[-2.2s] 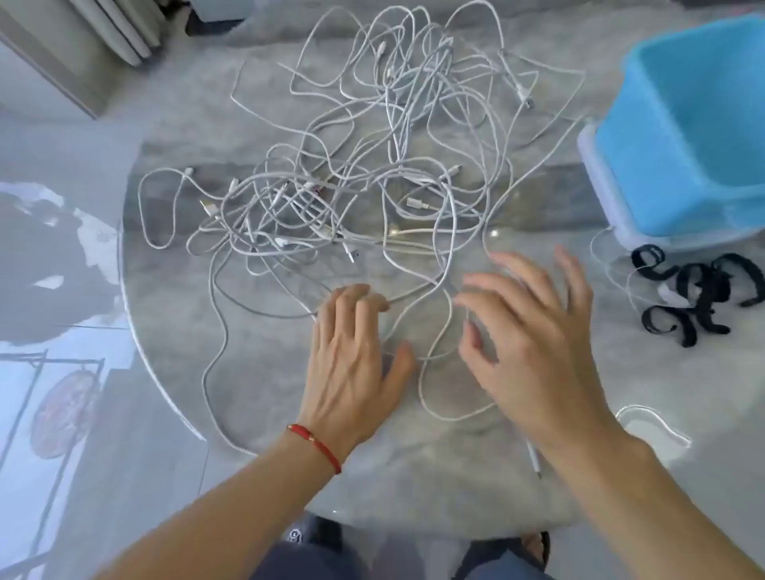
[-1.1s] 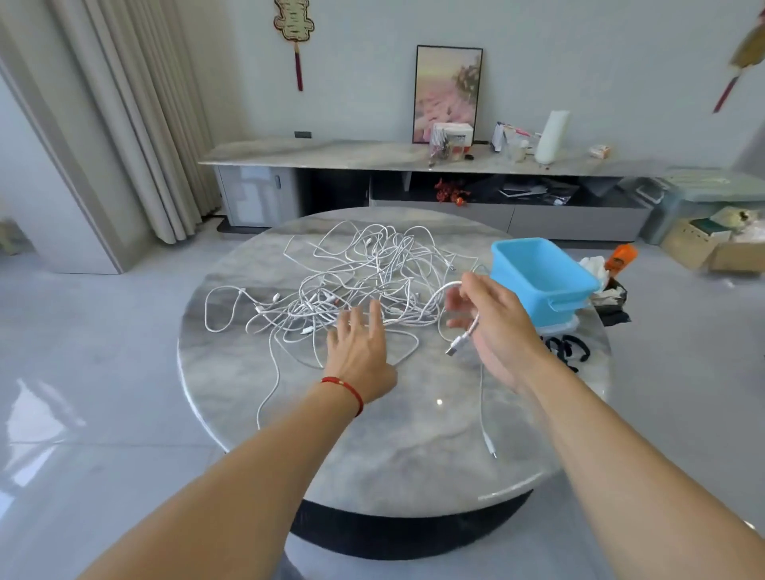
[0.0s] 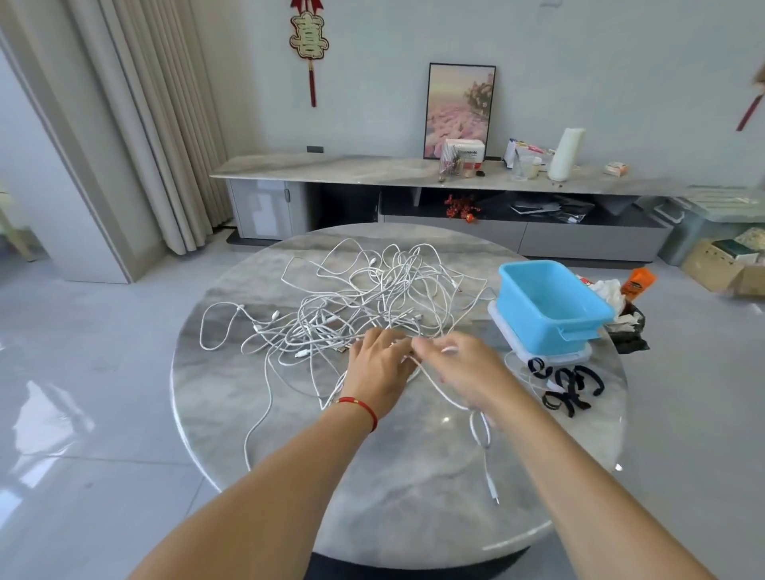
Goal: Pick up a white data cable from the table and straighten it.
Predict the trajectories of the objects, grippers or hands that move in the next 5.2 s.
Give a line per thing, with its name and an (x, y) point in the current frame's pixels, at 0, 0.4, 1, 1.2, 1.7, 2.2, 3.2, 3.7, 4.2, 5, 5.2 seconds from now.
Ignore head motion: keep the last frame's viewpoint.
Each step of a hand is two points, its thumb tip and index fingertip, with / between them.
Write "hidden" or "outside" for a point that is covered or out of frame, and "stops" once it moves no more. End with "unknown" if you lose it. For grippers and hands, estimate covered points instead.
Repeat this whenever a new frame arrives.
white data cable: (436, 377) (443, 331) (424, 378) (432, 392) (417, 375) (432, 440) (449, 427) (457, 405) (450, 431) (443, 427) (435, 425)
left hand: (414, 361)/(415, 354) (399, 356)/(395, 359) (397, 351)/(389, 359) (400, 355)/(398, 353) (392, 348)/(392, 340) (394, 365)/(397, 342) (369, 247)/(363, 259) (387, 383)/(373, 318) (392, 344)/(373, 289) (356, 323)/(363, 328) (348, 311)/(360, 315)
right hand: (418, 341)/(425, 358) (446, 293)/(435, 323) (411, 322)/(412, 357) (442, 329)/(447, 356) (421, 319)/(418, 350) (397, 379)/(395, 402) (444, 341)/(434, 364) (449, 294)/(436, 315) (429, 415)/(452, 410) (416, 353)/(432, 364) (400, 379)/(394, 395)

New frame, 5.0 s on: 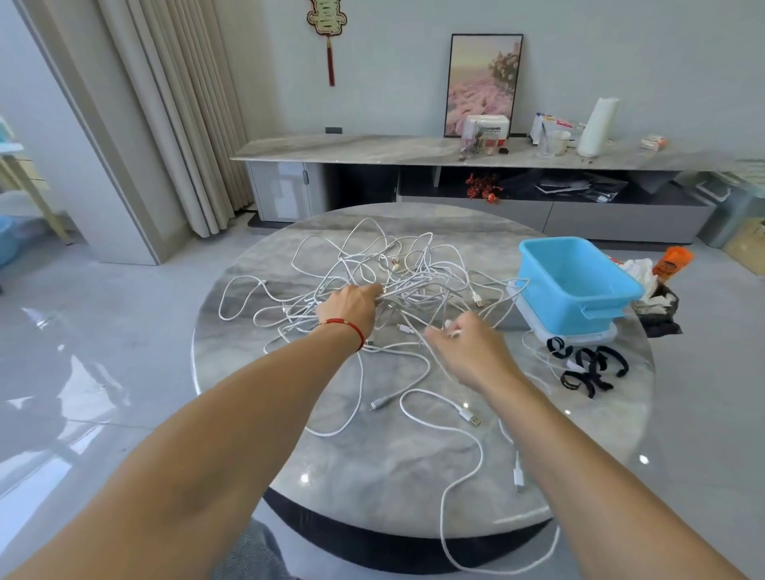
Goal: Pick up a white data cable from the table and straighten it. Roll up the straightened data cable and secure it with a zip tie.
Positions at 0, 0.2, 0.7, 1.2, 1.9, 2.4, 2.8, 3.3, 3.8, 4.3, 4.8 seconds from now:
white data cable: (454, 401) (446, 398) (456, 320) (473, 362) (482, 328) (452, 408) (491, 358) (481, 364) (425, 353) (424, 360) (392, 355)
left hand: (369, 299)/(376, 303) (361, 286)/(373, 290) (392, 315)/(398, 270) (372, 293)/(405, 274) (367, 315)/(390, 282) (367, 321)/(385, 289) (374, 332)/(390, 302) (413, 302)/(423, 329) (387, 304)/(415, 318) (426, 337)/(444, 342) (373, 301)/(384, 301)
right hand: (427, 326)/(444, 338) (411, 352)/(405, 368) (469, 268)/(451, 285) (451, 323)/(465, 322) (503, 258)/(492, 274) (392, 366)/(397, 371) (460, 305)/(467, 318) (451, 334)/(442, 343) (427, 322)/(417, 339) (429, 332)/(436, 363) (413, 367)/(406, 393)

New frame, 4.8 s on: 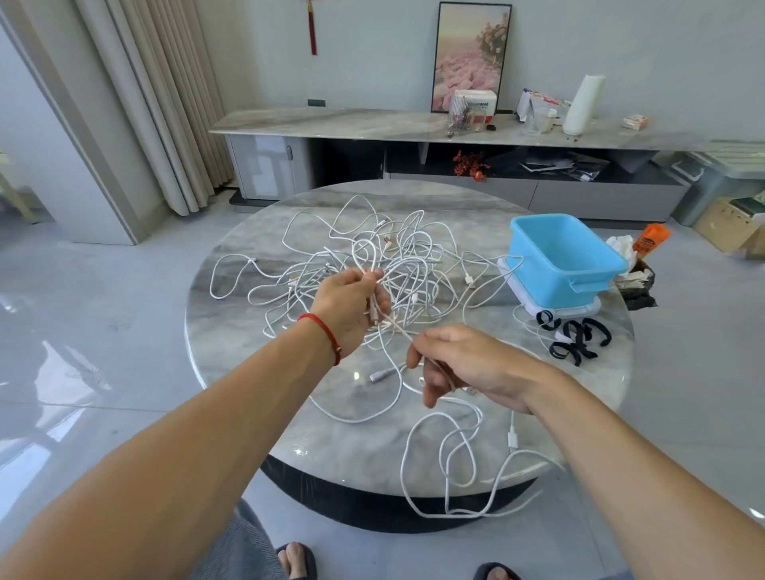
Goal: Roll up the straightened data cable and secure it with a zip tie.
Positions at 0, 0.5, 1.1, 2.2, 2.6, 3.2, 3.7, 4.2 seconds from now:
white data cable: (394, 329) (422, 316) (438, 308) (403, 308) (380, 305) (440, 311) (451, 309) (457, 308)
left hand: (374, 277)/(384, 277) (422, 304)/(430, 319) (424, 297)/(432, 319) (398, 288)/(409, 296) (381, 291)/(384, 288) (441, 305)/(437, 326) (441, 301)/(450, 327) (456, 303)/(465, 331)
right hand: (417, 339)/(411, 364) (413, 317)/(428, 324) (445, 297)/(452, 301) (434, 310)/(418, 338) (415, 343)/(421, 373) (432, 323)/(447, 322) (470, 297)/(472, 304) (479, 288)/(474, 285)

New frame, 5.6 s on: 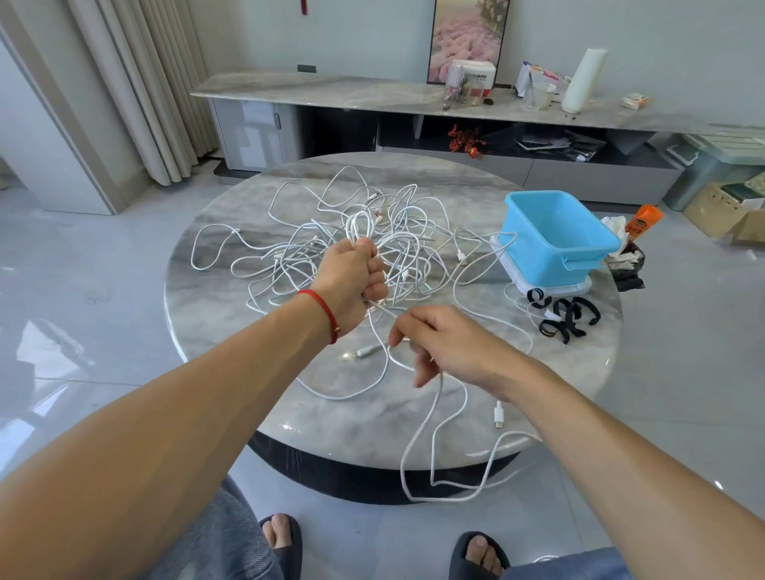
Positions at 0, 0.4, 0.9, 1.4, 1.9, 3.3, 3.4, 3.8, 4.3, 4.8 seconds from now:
white data cable: (362, 263) (416, 279) (422, 283) (427, 289) (439, 287) (379, 260) (363, 260) (417, 282) (416, 305) (443, 282)
left hand: (368, 253)/(369, 254) (418, 275)/(419, 291) (430, 283)/(423, 296) (426, 277)/(424, 302) (443, 272)/(443, 302) (383, 239)/(391, 257) (368, 239)/(377, 255) (423, 271)/(425, 297) (433, 303)/(437, 306) (452, 269)/(443, 305)
right hand: (399, 322)/(395, 348) (407, 308)/(420, 306) (436, 293)/(444, 291) (448, 278)/(449, 280) (456, 265)/(458, 267) (406, 323)/(392, 358) (401, 324)/(392, 352) (400, 315)/(414, 316) (418, 307)/(437, 299) (451, 276)/(476, 285)

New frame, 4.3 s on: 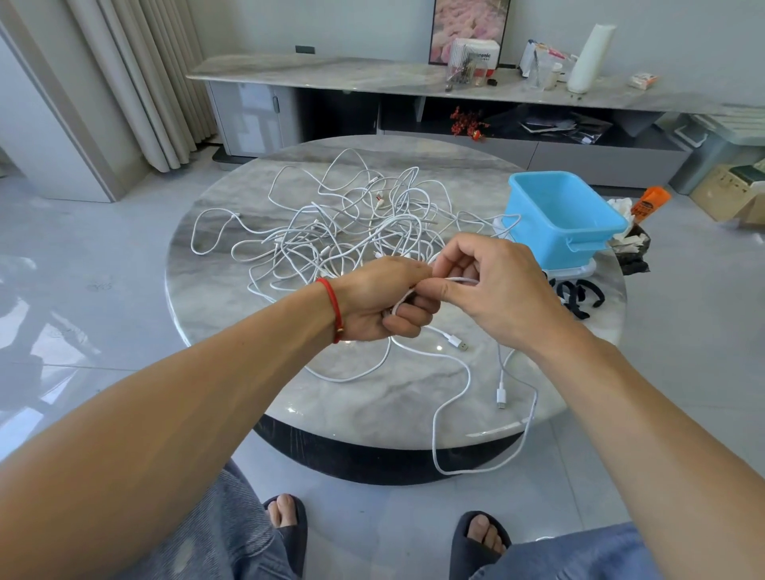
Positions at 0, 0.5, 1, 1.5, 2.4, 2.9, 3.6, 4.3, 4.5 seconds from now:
white data cable: (418, 285) (445, 261) (444, 265) (447, 264) (409, 241) (439, 269) (434, 268) (444, 263) (444, 260)
left hand: (435, 283)/(439, 286) (455, 248)/(446, 285) (449, 259)/(438, 294) (454, 258)/(446, 287) (414, 227)/(406, 257) (463, 242)/(452, 300) (446, 271)/(418, 295) (451, 261)/(435, 286) (458, 257)/(437, 284)
right hand: (421, 287)/(440, 278) (454, 255)/(479, 264) (466, 254)/(465, 252) (465, 240)/(472, 250) (426, 297)/(427, 293) (437, 269)/(465, 271) (457, 263)/(470, 268) (466, 240)/(471, 243) (466, 235)/(470, 236)

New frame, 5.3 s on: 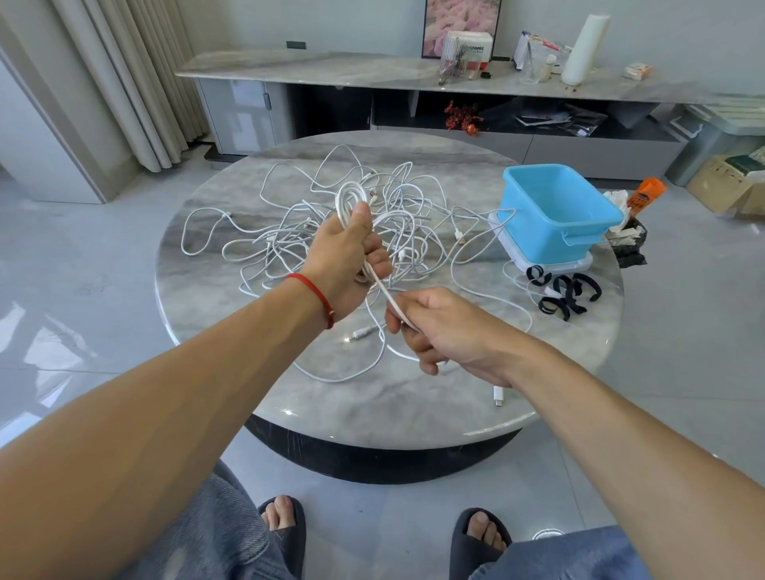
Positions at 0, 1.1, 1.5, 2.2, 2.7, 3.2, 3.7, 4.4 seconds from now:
white data cable: (356, 230) (413, 262) (414, 266) (426, 266) (429, 262) (387, 249) (378, 247) (421, 276)
left hand: (368, 204)/(365, 228) (429, 256)/(431, 291) (432, 259)/(425, 285) (458, 264)/(418, 290) (452, 268)/(440, 286) (405, 240)/(399, 260) (393, 244)/(378, 259) (435, 267)/(426, 304)
right hand: (394, 302)/(396, 334) (407, 291)/(422, 301) (417, 277)/(439, 282) (453, 248)/(446, 257) (456, 238)/(457, 243) (406, 299)/(391, 341) (422, 305)/(433, 329) (424, 286)/(441, 255)

